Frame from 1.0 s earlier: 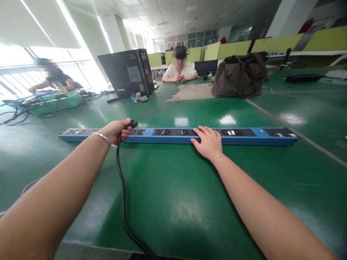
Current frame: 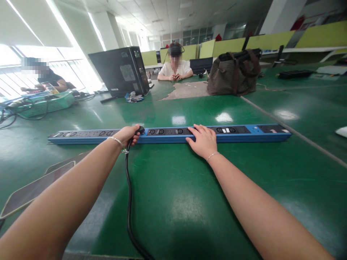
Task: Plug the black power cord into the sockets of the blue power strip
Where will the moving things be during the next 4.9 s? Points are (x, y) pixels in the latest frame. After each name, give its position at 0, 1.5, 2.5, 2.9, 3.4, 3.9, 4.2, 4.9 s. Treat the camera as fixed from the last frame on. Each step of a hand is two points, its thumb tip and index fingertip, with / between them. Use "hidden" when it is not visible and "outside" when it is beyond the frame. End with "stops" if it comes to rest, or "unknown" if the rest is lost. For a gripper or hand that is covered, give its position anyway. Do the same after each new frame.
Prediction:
black power cord with plug: (140, 130) (142, 131) (142, 132) (143, 132) (142, 131) (143, 132) (122, 121) (167, 128)

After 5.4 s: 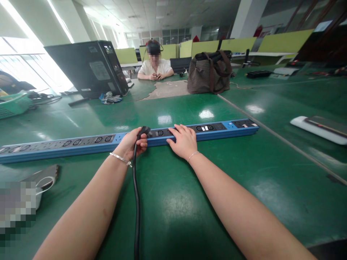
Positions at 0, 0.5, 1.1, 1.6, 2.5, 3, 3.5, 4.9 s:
left hand: (143, 129)/(142, 135) (144, 128)/(143, 137) (144, 127)/(147, 136) (145, 128)/(148, 136) (152, 129)/(149, 139) (144, 142)/(142, 131) (146, 141)/(142, 132) (147, 141)/(141, 132)
right hand: (168, 139)/(169, 129) (168, 139)/(169, 129) (168, 139)/(169, 130) (167, 139)/(169, 129) (168, 139)/(169, 129) (147, 144)/(145, 129) (146, 138)/(144, 130) (147, 136)/(147, 129)

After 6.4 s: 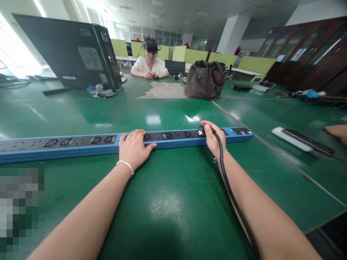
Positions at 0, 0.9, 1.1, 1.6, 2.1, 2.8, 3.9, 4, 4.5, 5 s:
black power cord with plug: (203, 129) (200, 131) (199, 131) (200, 132) (201, 133) (201, 133) (202, 133) (202, 133) (220, 125) (223, 127)
right hand: (206, 126)/(202, 123) (200, 128)/(197, 124) (199, 129)/(195, 125) (199, 130)/(195, 127) (197, 133)/(194, 128) (197, 133)/(198, 127) (197, 131)/(195, 129) (198, 130)/(196, 129) (228, 122)/(217, 120) unknown

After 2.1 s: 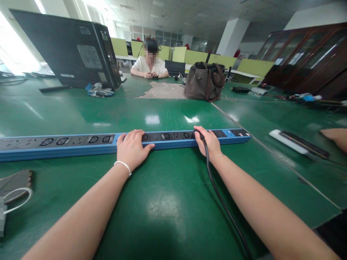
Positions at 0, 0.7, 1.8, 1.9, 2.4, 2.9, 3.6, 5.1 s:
black power cord with plug: (199, 134) (199, 134) (200, 134) (200, 134) (218, 126) (221, 128) (225, 130) (227, 132)
right hand: (196, 133)/(192, 129) (196, 134)/(196, 127) (196, 131)/(194, 130) (196, 131)/(194, 130) (227, 123)/(216, 121) unknown

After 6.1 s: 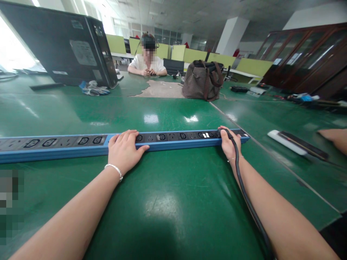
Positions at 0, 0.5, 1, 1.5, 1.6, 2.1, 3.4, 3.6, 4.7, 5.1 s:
black power cord with plug: (226, 132) (248, 128) (246, 130) (251, 129) (252, 130) (239, 129) (228, 134) stops
right hand: (228, 128)/(222, 126) (254, 127)/(245, 123) (246, 127)/(244, 122) (251, 134)/(251, 125) (253, 129)/(254, 125) (239, 127)/(239, 132) (228, 129)/(234, 132) (225, 129)/(231, 132) (229, 130)/(232, 133) (226, 130)/(231, 132)

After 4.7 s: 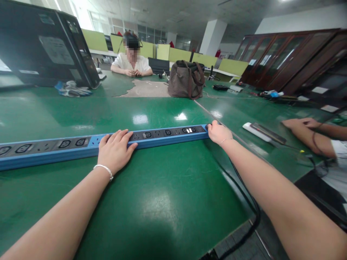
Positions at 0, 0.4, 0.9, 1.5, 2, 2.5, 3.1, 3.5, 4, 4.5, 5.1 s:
black power cord with plug: (209, 128) (208, 127) (208, 127) (209, 122) (204, 126) (203, 126) (201, 128) stops
left hand: (135, 142)/(132, 133) (135, 142)/(132, 133) (136, 142)/(132, 133) (136, 142)/(132, 133) (135, 143)/(137, 134) (149, 142)/(143, 135) stops
right hand: (209, 125)/(212, 127) (207, 125)/(212, 126) (208, 125)/(211, 128) (212, 120)/(212, 125) (206, 122)/(207, 127) (204, 124)/(206, 126) (201, 125)/(206, 127) (200, 125)/(205, 129) (199, 126)/(203, 129) (199, 126)/(202, 129) (201, 125)/(205, 129)

